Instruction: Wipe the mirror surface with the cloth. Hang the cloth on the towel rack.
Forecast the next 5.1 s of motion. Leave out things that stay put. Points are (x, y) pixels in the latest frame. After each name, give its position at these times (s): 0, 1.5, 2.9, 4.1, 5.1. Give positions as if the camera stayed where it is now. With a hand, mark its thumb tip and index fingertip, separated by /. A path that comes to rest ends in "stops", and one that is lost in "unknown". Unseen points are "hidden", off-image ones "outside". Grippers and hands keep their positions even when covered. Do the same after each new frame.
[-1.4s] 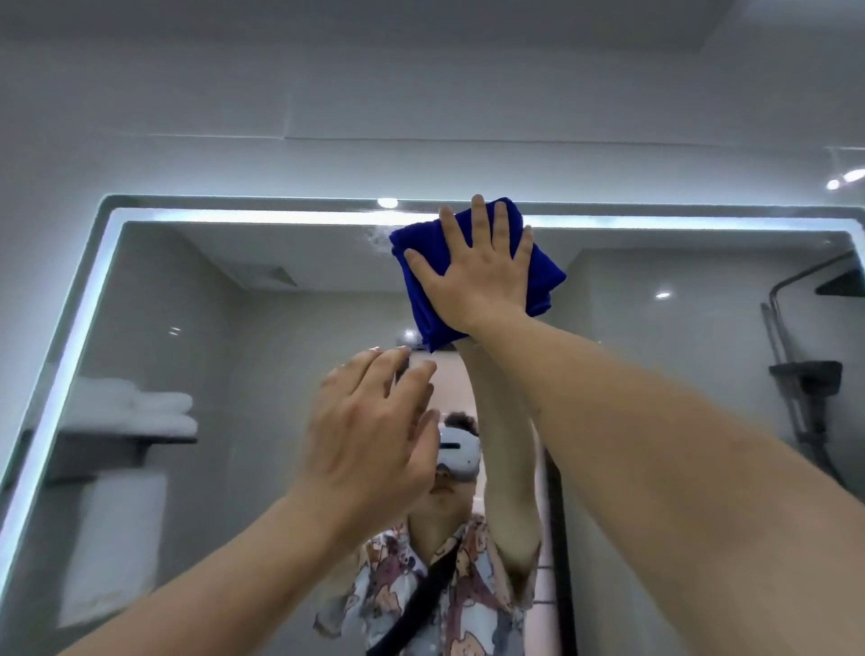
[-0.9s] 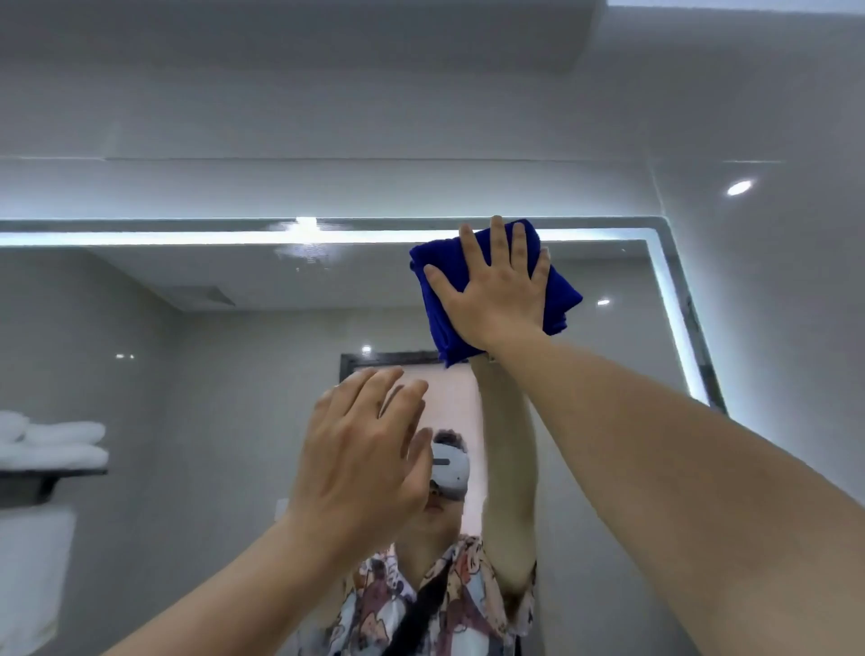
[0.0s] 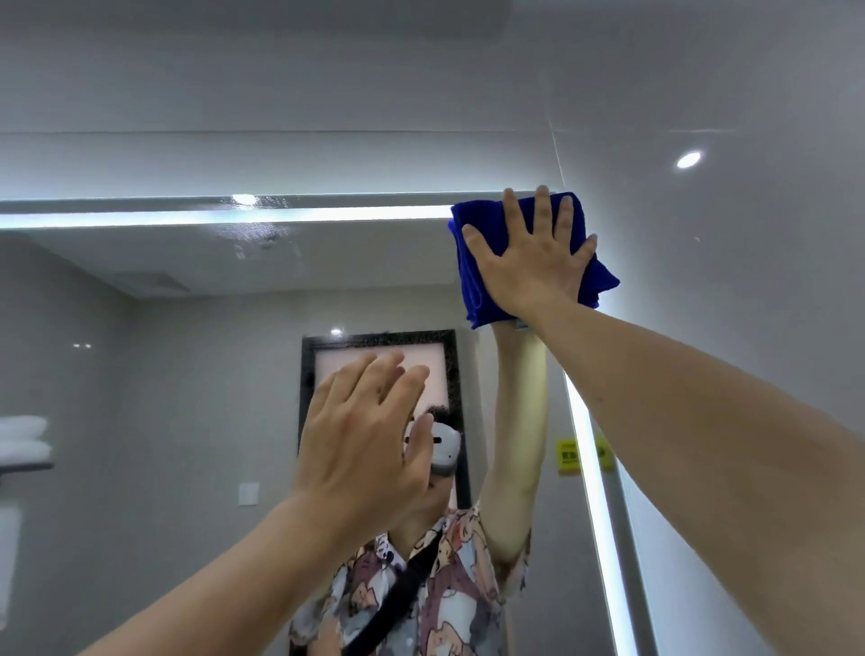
blue cloth: (527, 257) (577, 645) outside outside hidden
left hand: (424, 419)/(415, 379) outside outside outside unknown
right hand: (474, 226)/(512, 190) (508, 615)/(558, 543) outside outside unknown

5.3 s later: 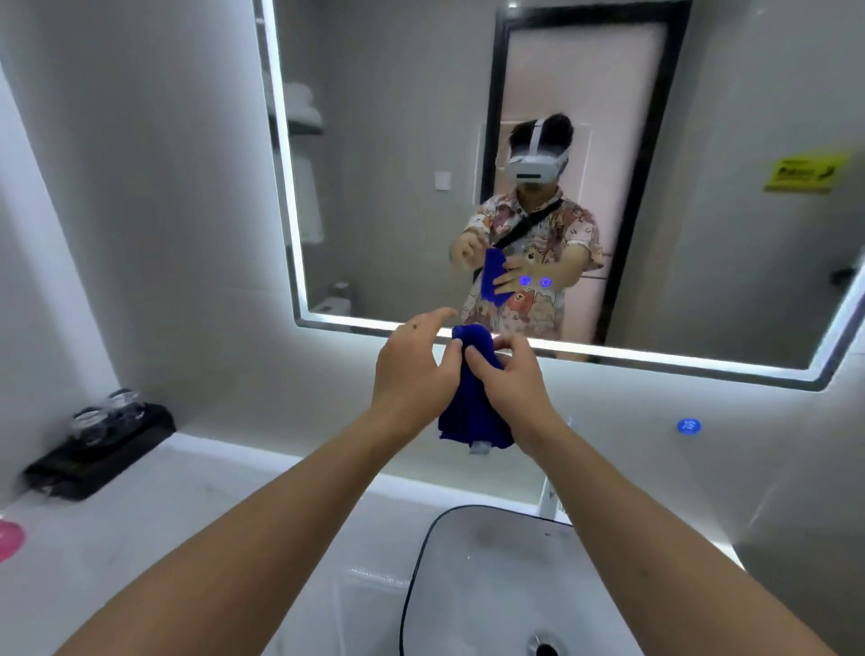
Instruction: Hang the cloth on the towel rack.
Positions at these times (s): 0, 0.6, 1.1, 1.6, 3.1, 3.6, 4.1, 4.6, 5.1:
blue cloth: (473, 392) (481, 508) (407, 563) (362, 583) (368, 592) (362, 596) (374, 625) (361, 607) (369, 579)
left hand: (454, 338)/(455, 309) (463, 459)/(470, 453) (405, 508)/(407, 499) (351, 523)/(358, 516) (351, 566)/(363, 520) (318, 555)/(341, 519) (342, 528)/(335, 545) (366, 550)/(371, 534) (321, 537)/(333, 510)
right hand: (468, 347)/(483, 347) (478, 446)/(470, 437) (402, 491)/(400, 504) (370, 550)/(365, 532) (371, 563)/(373, 534) (394, 566)/(381, 560) (379, 549)/(369, 560) (374, 544)/(359, 543) (405, 536)/(392, 538)

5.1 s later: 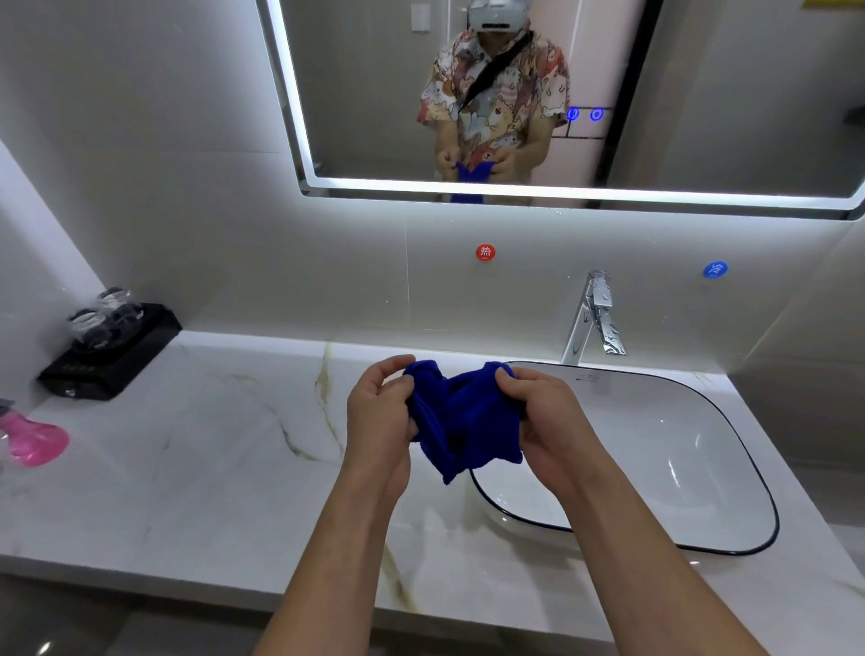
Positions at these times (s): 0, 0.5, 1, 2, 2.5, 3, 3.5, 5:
blue cloth: (464, 417) (467, 404) (467, 350) (111, 241) outside outside outside outside
left hand: (409, 387)/(416, 362) (377, 359)/(362, 344) (390, 308)/(370, 272) outside outside unknown
right hand: (494, 377)/(478, 381) (546, 332)/(538, 326) (441, 236)/(430, 251) (29, 48)/(65, 71) outside outside outside outside

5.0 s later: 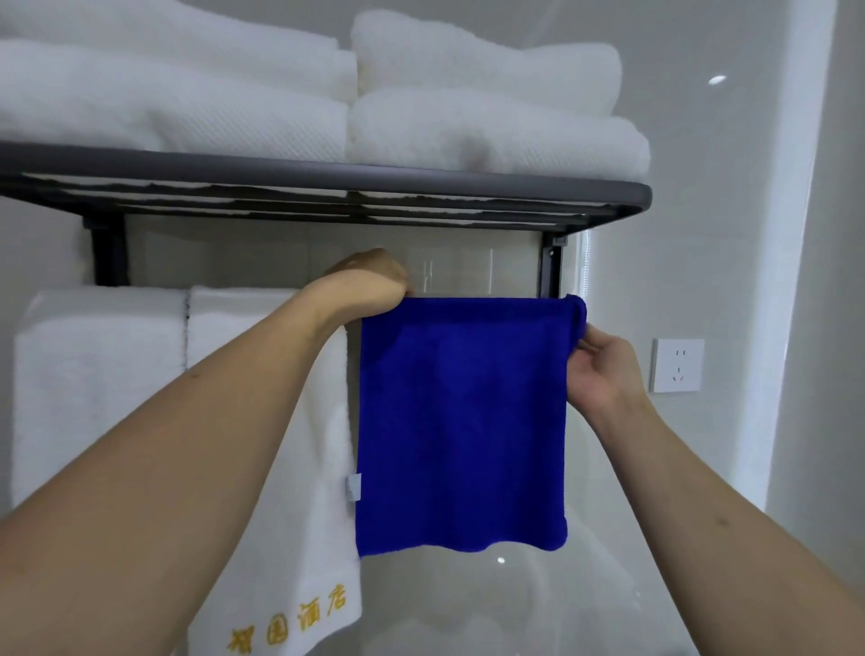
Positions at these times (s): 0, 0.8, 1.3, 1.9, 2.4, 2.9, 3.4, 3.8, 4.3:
blue cloth: (464, 422) (464, 412) (485, 418) (475, 432) (477, 390) (476, 391) (481, 390) (473, 386) (473, 387)
left hand: (392, 293)/(401, 308) (371, 314)/(404, 297) (395, 364)/(393, 360) (421, 305)/(429, 297) (414, 338)/(413, 345) (380, 358)/(394, 372) (387, 322)/(393, 331) (361, 330)/(378, 332) (356, 374)/(377, 371)
right hand: (561, 322)/(547, 316) (537, 328)/(547, 321) (537, 333)/(554, 329) (536, 349)/(551, 329) (517, 387)/(527, 373) (573, 388)/(570, 366) (565, 317)/(563, 326) (620, 317)/(563, 337) (600, 341)/(549, 358)

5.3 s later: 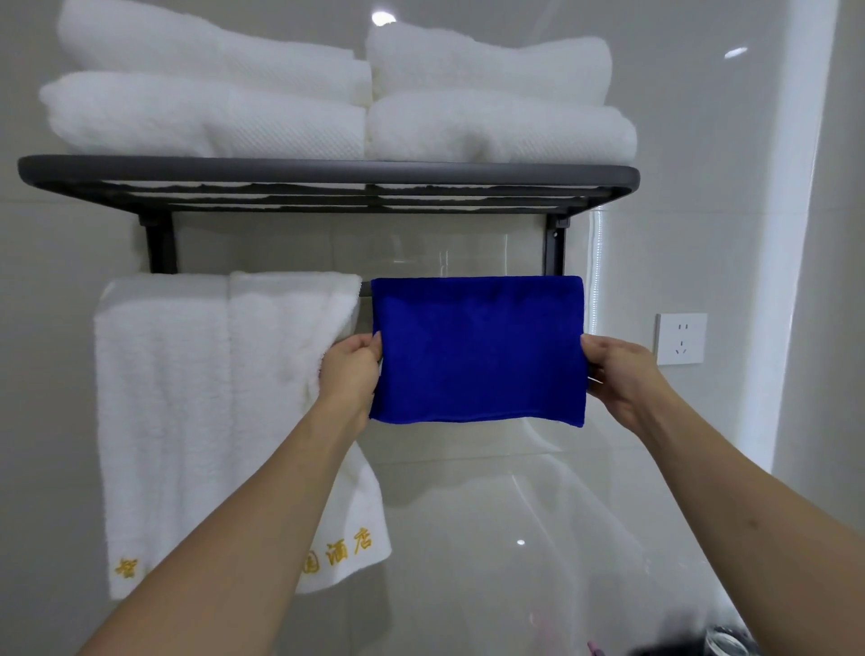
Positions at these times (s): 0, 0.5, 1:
left hand: (376, 338)/(394, 342) (375, 356)/(388, 357) (398, 369)/(391, 366)
right hand: (580, 347)/(567, 345) (579, 361)/(569, 355) (579, 379)/(573, 377)

